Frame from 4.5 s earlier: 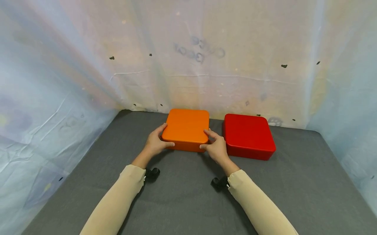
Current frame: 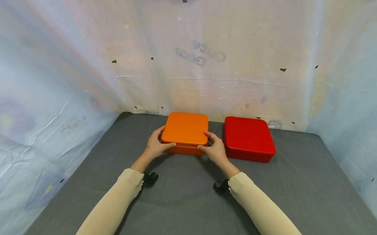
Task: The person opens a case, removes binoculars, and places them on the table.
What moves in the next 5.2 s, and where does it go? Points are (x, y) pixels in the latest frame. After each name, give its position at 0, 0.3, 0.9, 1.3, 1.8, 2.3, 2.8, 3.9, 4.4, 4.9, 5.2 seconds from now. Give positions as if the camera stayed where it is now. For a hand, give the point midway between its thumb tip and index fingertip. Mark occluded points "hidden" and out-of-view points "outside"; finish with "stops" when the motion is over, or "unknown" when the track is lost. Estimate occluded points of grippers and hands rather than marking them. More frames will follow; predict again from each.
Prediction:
orange case lid: (186, 129) (185, 128) (185, 126) (184, 126) (179, 126) (170, 125) (158, 127) (139, 136) (138, 140) stops
left hand: (167, 135) (167, 135) (167, 133) (165, 133) (160, 133) (150, 135) (137, 138) (116, 148) (116, 153) (116, 157) (115, 156)
right hand: (199, 139) (199, 139) (199, 137) (198, 136) (193, 137) (184, 137) (172, 137) (155, 145) (154, 149) stops

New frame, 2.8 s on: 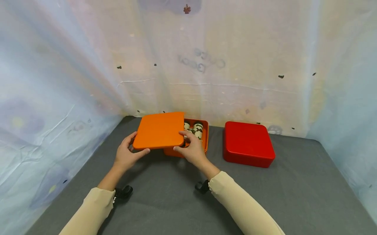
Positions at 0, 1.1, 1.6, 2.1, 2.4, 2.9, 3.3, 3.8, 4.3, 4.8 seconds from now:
orange case lid: (160, 130) (141, 138) (140, 143) (139, 146) (138, 144) (135, 149) (136, 151) (137, 153) stops
left hand: (139, 141) (119, 150) (118, 155) (119, 159) (118, 158) (114, 161) (115, 164) stops
right hand: (173, 140) (156, 147) (155, 151) (154, 153) (153, 152) (151, 157) (151, 158) (152, 160) (153, 163) (154, 163)

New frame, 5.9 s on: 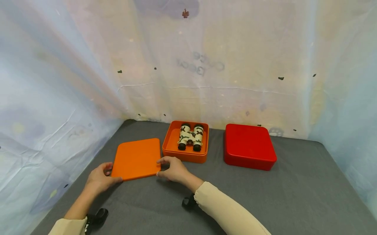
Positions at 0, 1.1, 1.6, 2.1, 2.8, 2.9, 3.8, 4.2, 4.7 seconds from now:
left hand: (114, 170) (156, 143) (161, 142) stops
right hand: (154, 170) (179, 159) (188, 144) (188, 137) (188, 134) (187, 134) (185, 137) stops

